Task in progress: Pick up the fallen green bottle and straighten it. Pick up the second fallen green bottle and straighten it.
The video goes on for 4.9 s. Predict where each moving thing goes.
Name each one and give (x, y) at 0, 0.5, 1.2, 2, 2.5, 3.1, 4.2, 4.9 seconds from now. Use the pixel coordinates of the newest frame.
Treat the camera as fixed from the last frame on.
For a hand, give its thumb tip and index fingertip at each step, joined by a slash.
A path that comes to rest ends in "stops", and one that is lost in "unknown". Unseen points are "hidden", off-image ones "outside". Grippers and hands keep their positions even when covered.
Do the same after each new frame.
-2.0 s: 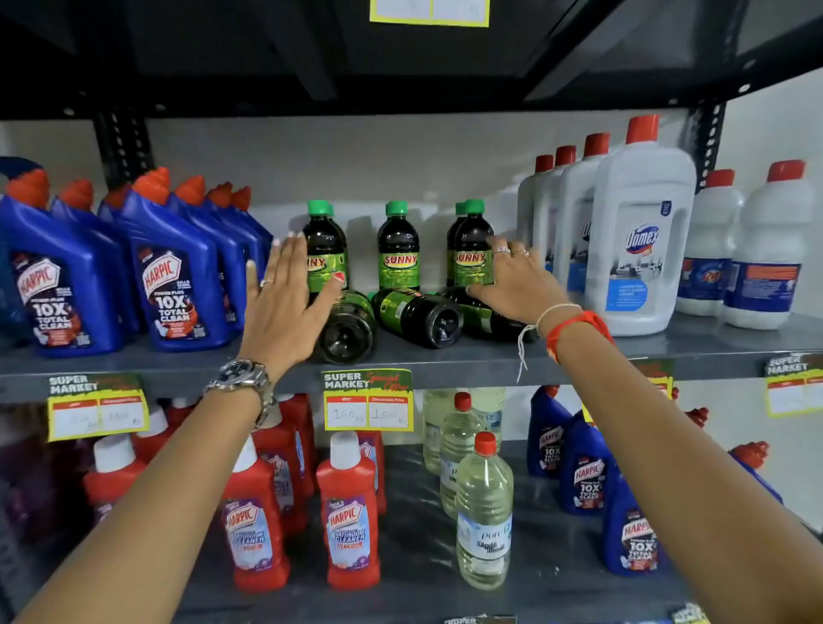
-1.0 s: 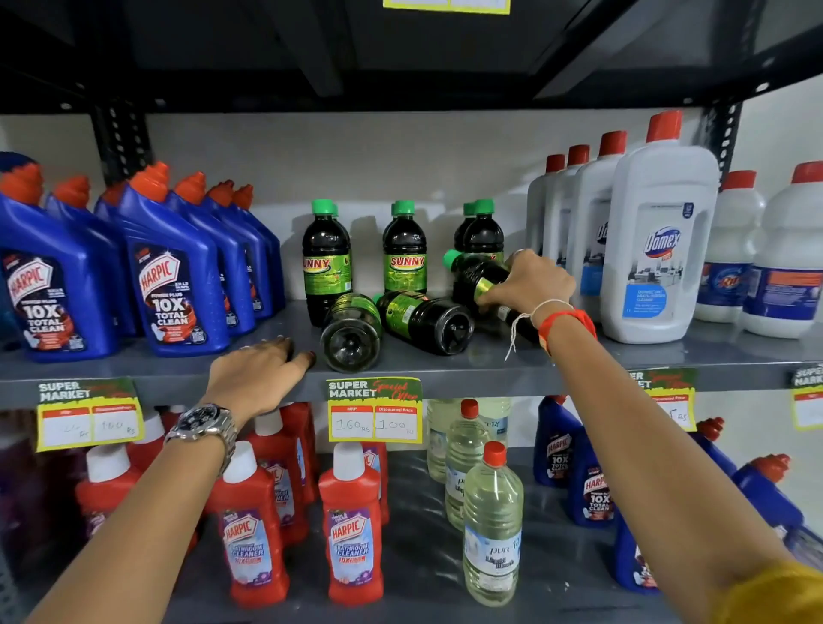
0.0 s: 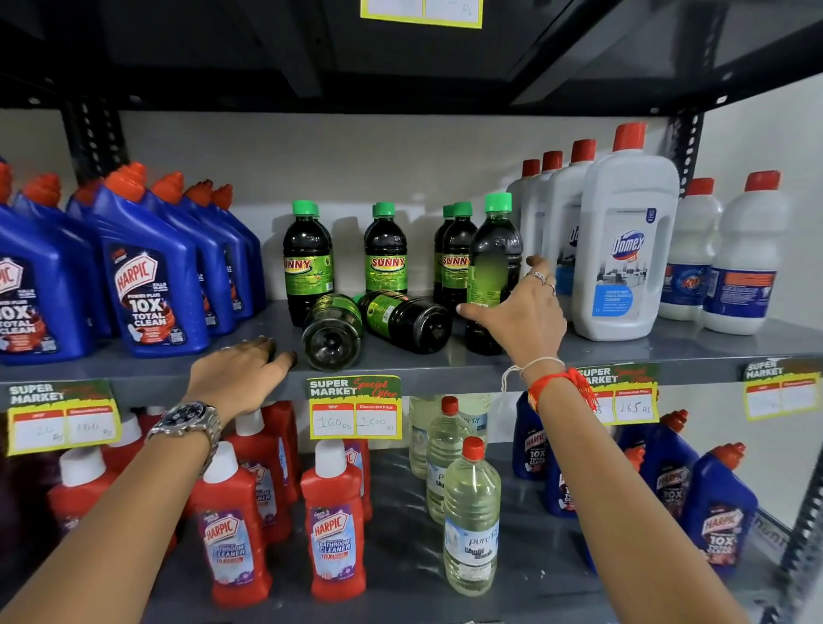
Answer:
dark Sunny bottle with green cap: (405, 320) (405, 320) (405, 320) (407, 326) (383, 271) (387, 276) (396, 275) (398, 275)
left hand: (279, 362)/(278, 347) (271, 373)/(288, 344) (287, 350)/(273, 353) (293, 374)/(289, 357) (279, 364)/(279, 351) (284, 363)/(279, 351) (275, 370)/(277, 350) (284, 360)/(279, 352)
right hand: (458, 306)/(532, 265) (455, 299)/(517, 279) (462, 300)/(506, 290) (386, 332)/(409, 310) (368, 285)/(411, 263) (360, 298)/(407, 269) (374, 303)/(420, 277) (374, 300)/(417, 284)

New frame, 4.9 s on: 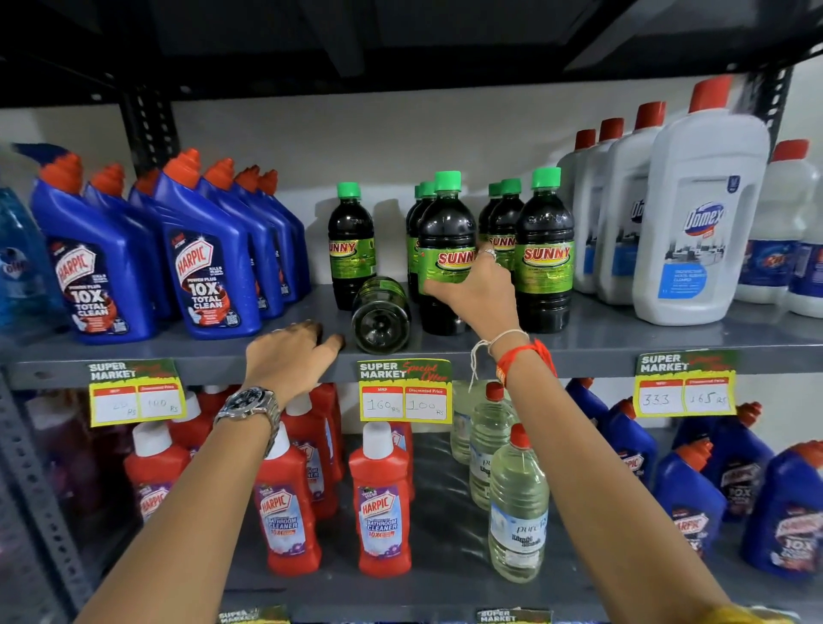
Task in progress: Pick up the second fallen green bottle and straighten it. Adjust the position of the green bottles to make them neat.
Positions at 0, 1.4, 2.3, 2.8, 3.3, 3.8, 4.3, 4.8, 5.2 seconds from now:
dark Sunny bottle with green cap: (446, 256) (424, 253) (424, 253) (424, 253) (424, 253) (424, 253) (424, 253) (444, 258) (436, 255)
dark Sunny bottle with green cap: (381, 315) (380, 316) (328, 260) (341, 261) stops
left hand: (334, 342)/(327, 335) (316, 342)/(300, 345) (318, 343)/(304, 341) (316, 341)/(304, 338) (317, 343)/(305, 338) (316, 343)/(305, 337) (320, 339)/(303, 328) (359, 308)/(344, 281) (359, 309)/(339, 282)
right hand: (422, 283)/(465, 265) (345, 309)/(370, 294) (310, 267)/(344, 203) (322, 273)/(375, 245) (330, 287)/(372, 257) (324, 292)/(362, 270) (362, 281)/(402, 251) (428, 317)/(475, 273) (416, 311)/(467, 271)

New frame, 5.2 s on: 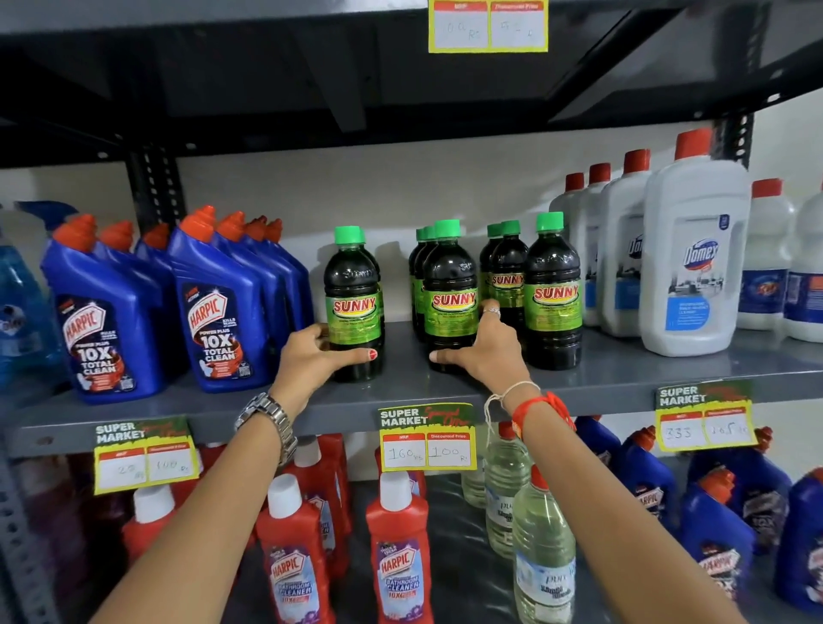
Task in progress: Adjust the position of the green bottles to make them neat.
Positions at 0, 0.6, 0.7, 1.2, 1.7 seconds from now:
left hand: (375, 355)/(351, 327) (367, 355)/(333, 329) (364, 355)/(332, 330) (376, 368)/(330, 349) (360, 385)/(322, 395)
right hand: (431, 353)/(478, 312) (436, 359)/(477, 319) (440, 358)/(479, 320) (497, 332)/(524, 301) (530, 346)/(571, 316)

